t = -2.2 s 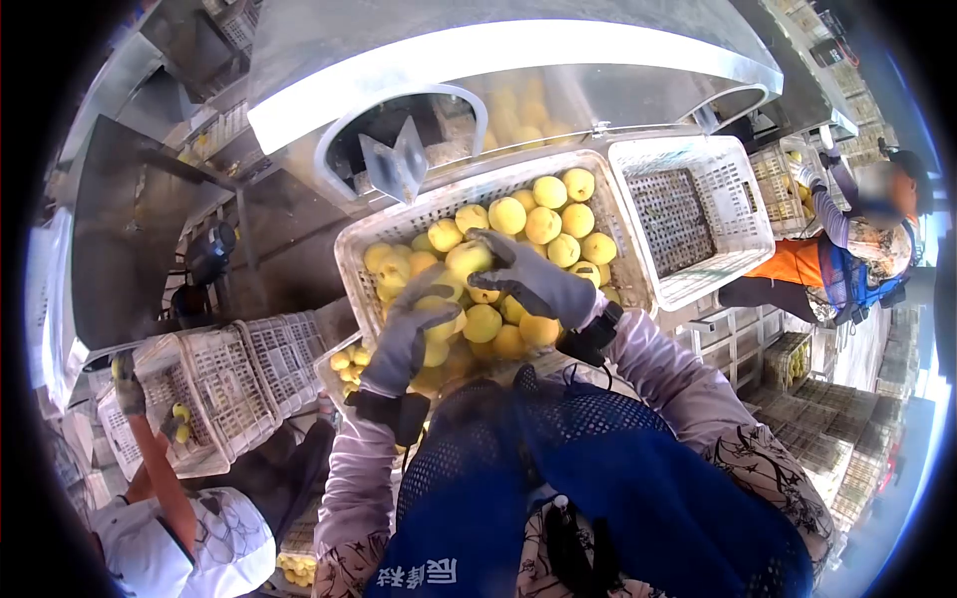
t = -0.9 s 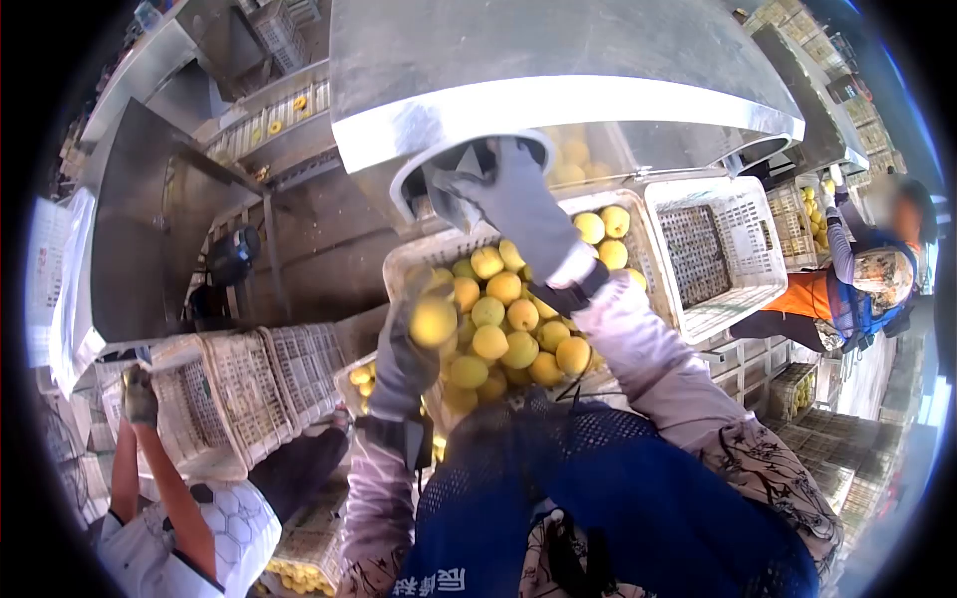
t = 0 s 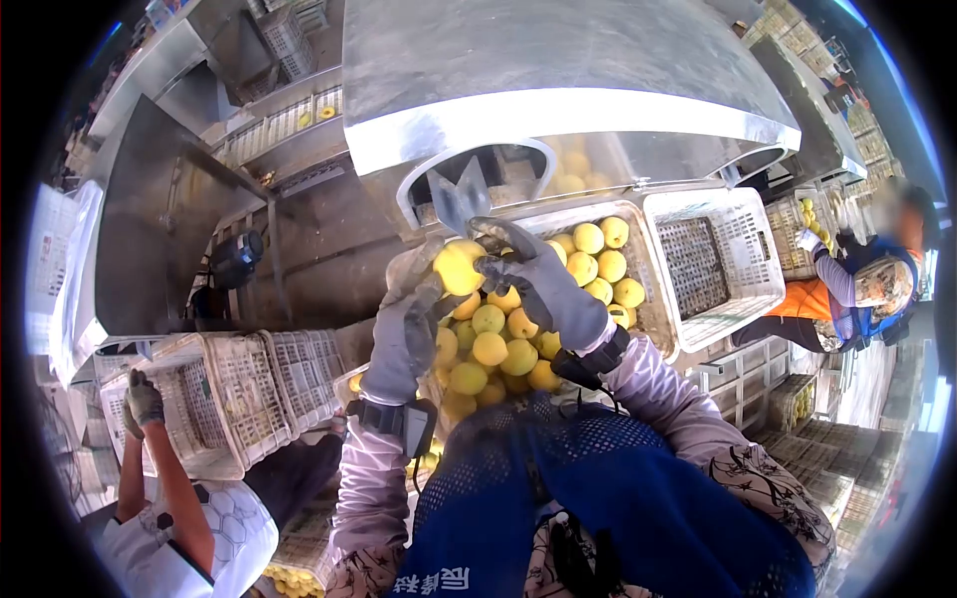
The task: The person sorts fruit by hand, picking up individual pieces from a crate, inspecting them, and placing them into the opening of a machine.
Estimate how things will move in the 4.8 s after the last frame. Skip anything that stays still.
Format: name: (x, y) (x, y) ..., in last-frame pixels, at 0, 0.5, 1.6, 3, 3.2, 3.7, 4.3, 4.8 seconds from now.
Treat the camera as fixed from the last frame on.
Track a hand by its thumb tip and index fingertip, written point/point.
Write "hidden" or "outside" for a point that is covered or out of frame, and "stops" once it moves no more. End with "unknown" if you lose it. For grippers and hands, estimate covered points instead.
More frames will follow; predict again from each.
yellow peach: (459, 268) (460, 247) hidden hidden hidden hidden hidden hidden
yellow peach: hidden hidden (517, 319) (458, 172) hidden hidden hidden hidden
yellow peach: hidden hidden hidden (432, 384) (430, 361) (455, 306) (452, 306) (464, 219)
yellow peach: hidden hidden hidden (425, 333) (422, 311) (414, 263) (432, 268) (414, 266)
left hand: (435, 279)/(436, 242) (429, 260)/(426, 227) (509, 362)/(496, 323) (412, 322)/(430, 311) (401, 301)/(429, 293) (424, 249)/(417, 240) (420, 253)/(429, 245) (420, 272)/(406, 246)
right hand: (480, 258)/(473, 228) (462, 266)/(462, 211) (518, 326)/(519, 305) (430, 176)/(462, 154) (444, 177)/(463, 157) (456, 341)/(458, 269) (469, 325)/(436, 274) (450, 244)/(475, 195)

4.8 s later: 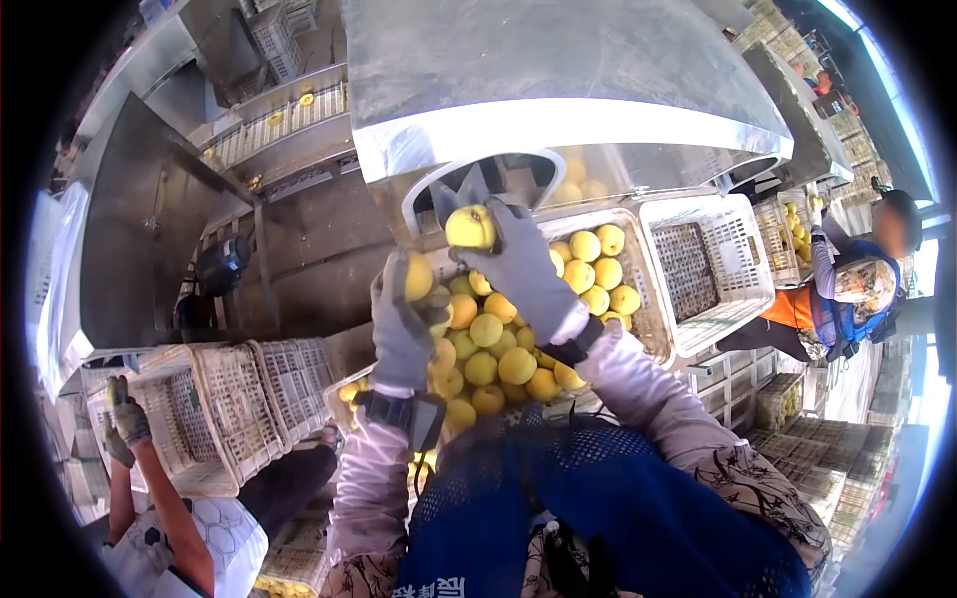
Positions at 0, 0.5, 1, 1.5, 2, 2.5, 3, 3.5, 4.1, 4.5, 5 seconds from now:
yellow peach: (416, 277) (418, 320) (464, 317) (474, 268) (460, 187) hidden hidden hidden hidden hidden hidden
yellow peach: hidden hidden hidden hidden hidden hidden hidden (482, 281) (488, 289) (495, 285) (462, 194)
yellow peach: hidden hidden hidden hidden hidden hidden hidden (443, 309) (467, 349) (475, 335) (431, 349)
left hand: (422, 283)/(406, 255) (385, 308)/(426, 310) (430, 297)/(451, 300) (467, 280)/(469, 257) (459, 321)/(427, 287) (471, 329)/(468, 306) (474, 336)/(472, 309) (463, 310)/(460, 274) (458, 306)/(461, 283) (455, 294)/(464, 278) (418, 305)/(436, 294)
right hand: (456, 254)/(480, 204) (444, 224)/(469, 188) (471, 348)/(457, 272) (474, 301)/(487, 224) (451, 199)/(471, 162) (495, 328)/(485, 297) (481, 350)/(482, 315) (494, 306)/(500, 246) (496, 319)/(493, 240) (510, 307)/(493, 250) (449, 208)/(475, 174)

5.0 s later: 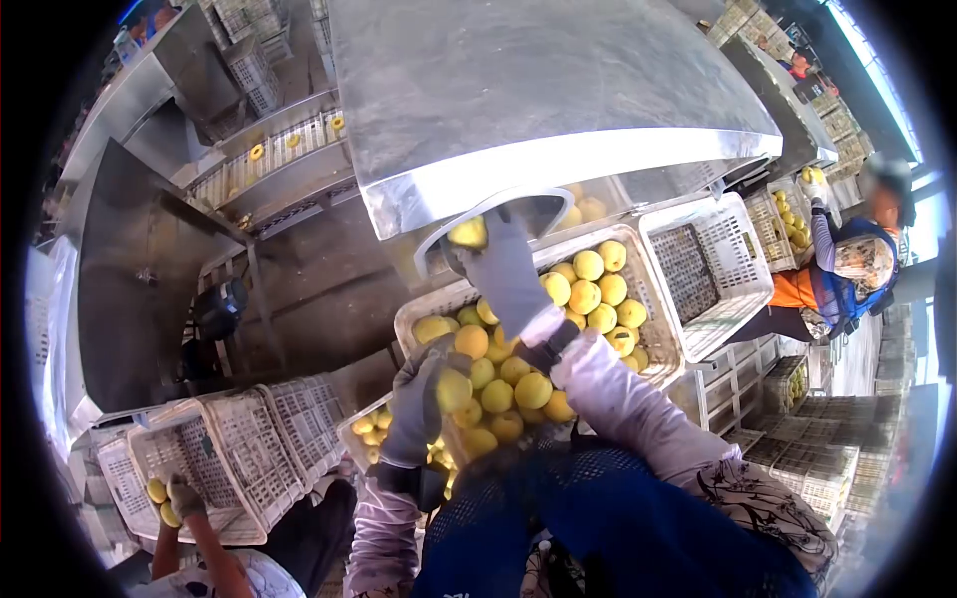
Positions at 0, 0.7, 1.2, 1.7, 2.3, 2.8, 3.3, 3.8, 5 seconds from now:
yellow peach: (452, 390) (475, 341) (464, 222) hidden hidden hidden hidden hidden hidden
yellow peach: hidden hidden hidden (502, 333) (515, 362) (504, 315) (462, 224) hidden hidden
yellow peach: hidden hidden hidden hidden (481, 394) (479, 356) (446, 378) (469, 338) hidden
left hand: (434, 349)/(450, 335) (458, 324)/(462, 298) (463, 355)/(439, 334) (488, 346)/(476, 317) (476, 387)/(483, 371) (495, 347)/(482, 307) (452, 353)/(432, 323) (458, 344)/(456, 312) (455, 336)/(437, 307)
right hand: (455, 247)/(478, 210) (469, 367)/(468, 295) (443, 234)/(470, 195) (504, 342)/(509, 321) (523, 380)/(505, 344) (508, 346)/(513, 271) (448, 248)/(474, 202) (477, 372)/(474, 287) (512, 313)/(517, 280)

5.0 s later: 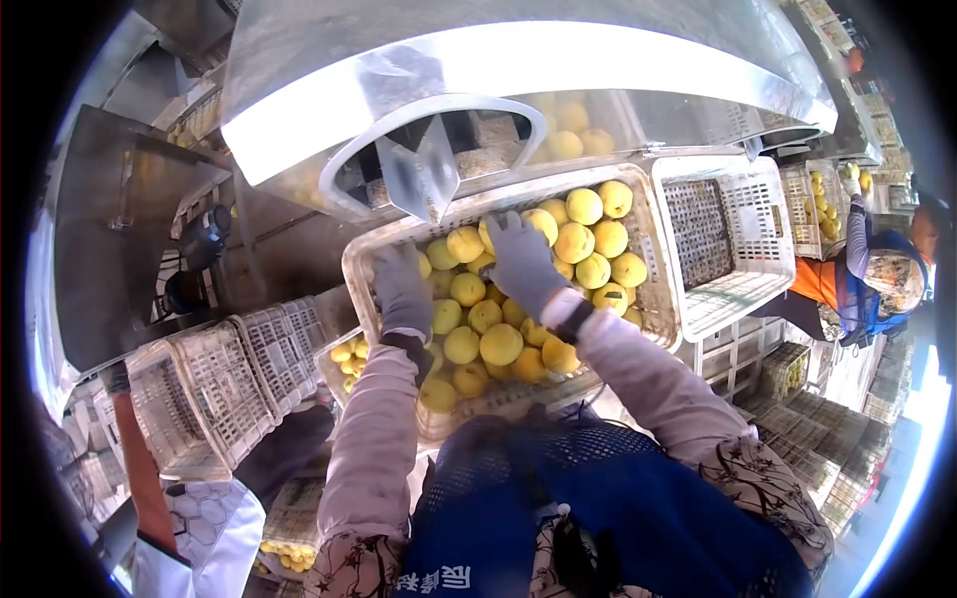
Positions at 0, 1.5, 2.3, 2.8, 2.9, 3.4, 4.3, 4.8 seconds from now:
yellow peach: (490, 232) (409, 150) hidden hidden hidden hidden hidden hidden
yellow peach: hidden hidden (459, 291) (413, 254) (411, 236) (427, 139) hidden hidden
yellow peach: hidden hidden (440, 374) (452, 338) (449, 329) (408, 361) (423, 188) hidden
left hand: (422, 273)/(403, 239) (419, 280)/(404, 235) (428, 398)/(439, 271) (453, 348)/(441, 256) (451, 340)/(441, 246) (402, 366)/(389, 281) (392, 301)/(376, 260) (452, 299)/(411, 256)
right hand: (483, 254)/(492, 215) (366, 157)/(432, 110) (479, 305)/(464, 257) (416, 290)/(427, 199) (407, 273)/(417, 192) (393, 145)/(423, 113) (402, 214)/(437, 153) (438, 241)/(463, 190)

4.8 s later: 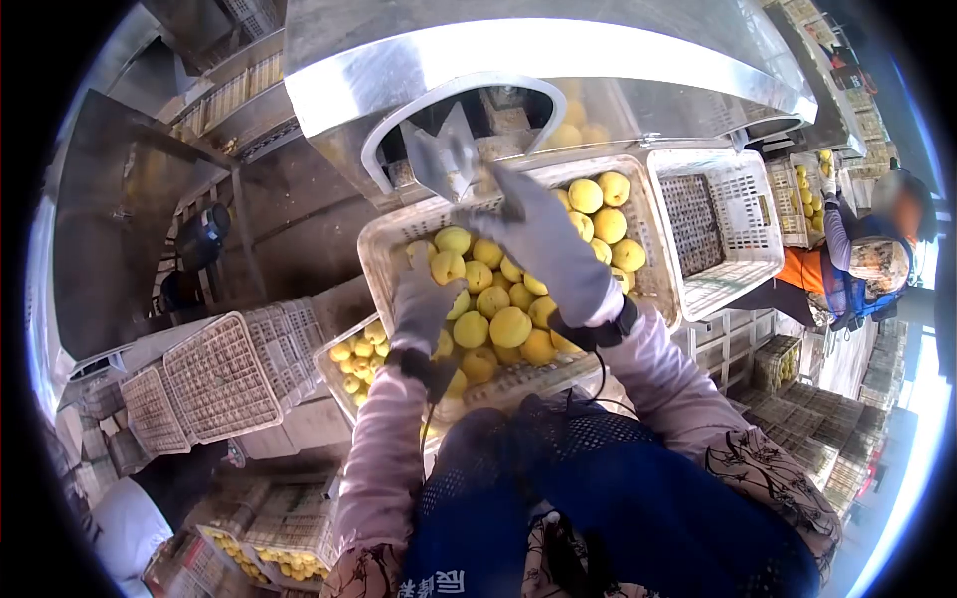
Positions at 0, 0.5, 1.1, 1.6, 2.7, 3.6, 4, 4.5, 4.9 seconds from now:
yellow peach: hidden (449, 263) (443, 270) (474, 266) hidden hidden hidden hidden hidden
yellow peach: hidden hidden hidden (449, 337) (421, 263) (438, 233) (446, 153) hidden hidden
left hand: (464, 283)/(424, 241) (465, 281)/(433, 245) (467, 298)/(425, 259) (466, 293)/(452, 250) (396, 244)/(415, 219) (426, 213)/(412, 178) (453, 291)/(431, 275) (483, 304)/(466, 267) (477, 364)/(486, 334)
right hand: (466, 213)/(487, 169) (452, 271)/(452, 252) (450, 278)/(455, 260) (475, 278)/(467, 248) (434, 311)/(441, 202) (443, 260)/(422, 173) (415, 170)/(471, 122) (484, 280)/(492, 227) (518, 301)/(508, 291)

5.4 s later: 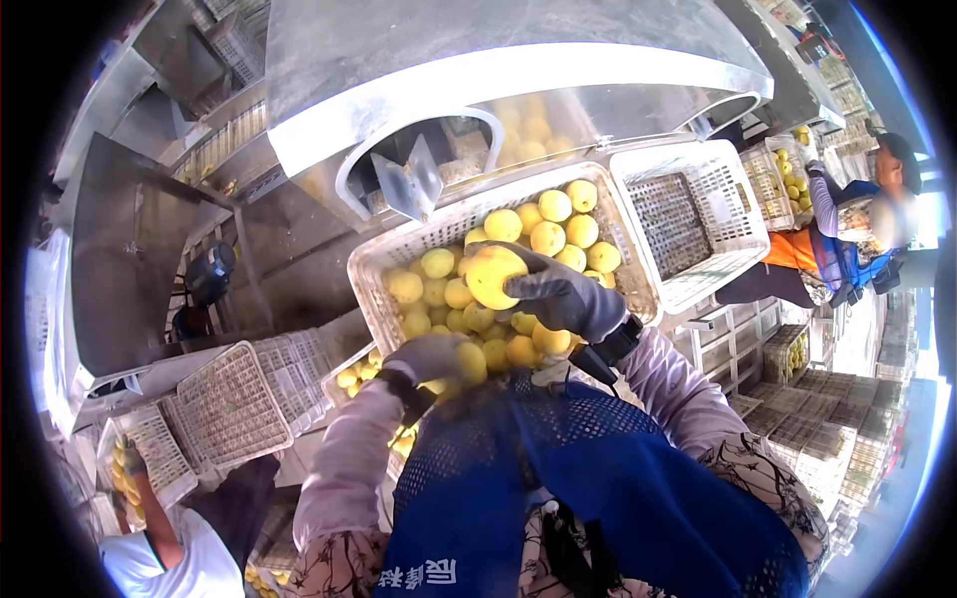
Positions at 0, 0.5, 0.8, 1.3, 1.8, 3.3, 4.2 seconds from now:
yellow peach: (495, 277) (459, 263) (425, 187) hidden hidden hidden hidden
yellow peach: hidden (396, 264) (373, 267) (376, 298) (408, 271) hidden hidden
yellow peach: (465, 363) (413, 319) (399, 317) (401, 350) (407, 341) (415, 282) hidden
left hand: (464, 369)/(460, 339) (376, 270)/(411, 249) (361, 275)/(398, 250) (386, 318)/(395, 291) (409, 306)/(416, 271) (400, 262)/(409, 239) (480, 301)/(460, 273)
right hand: (507, 280)/(480, 249) (453, 301)/(458, 226) (409, 214)/(432, 167) (381, 177)/(401, 131) (440, 302)/(413, 233) (416, 312)/(403, 229) (512, 288)/(524, 247)

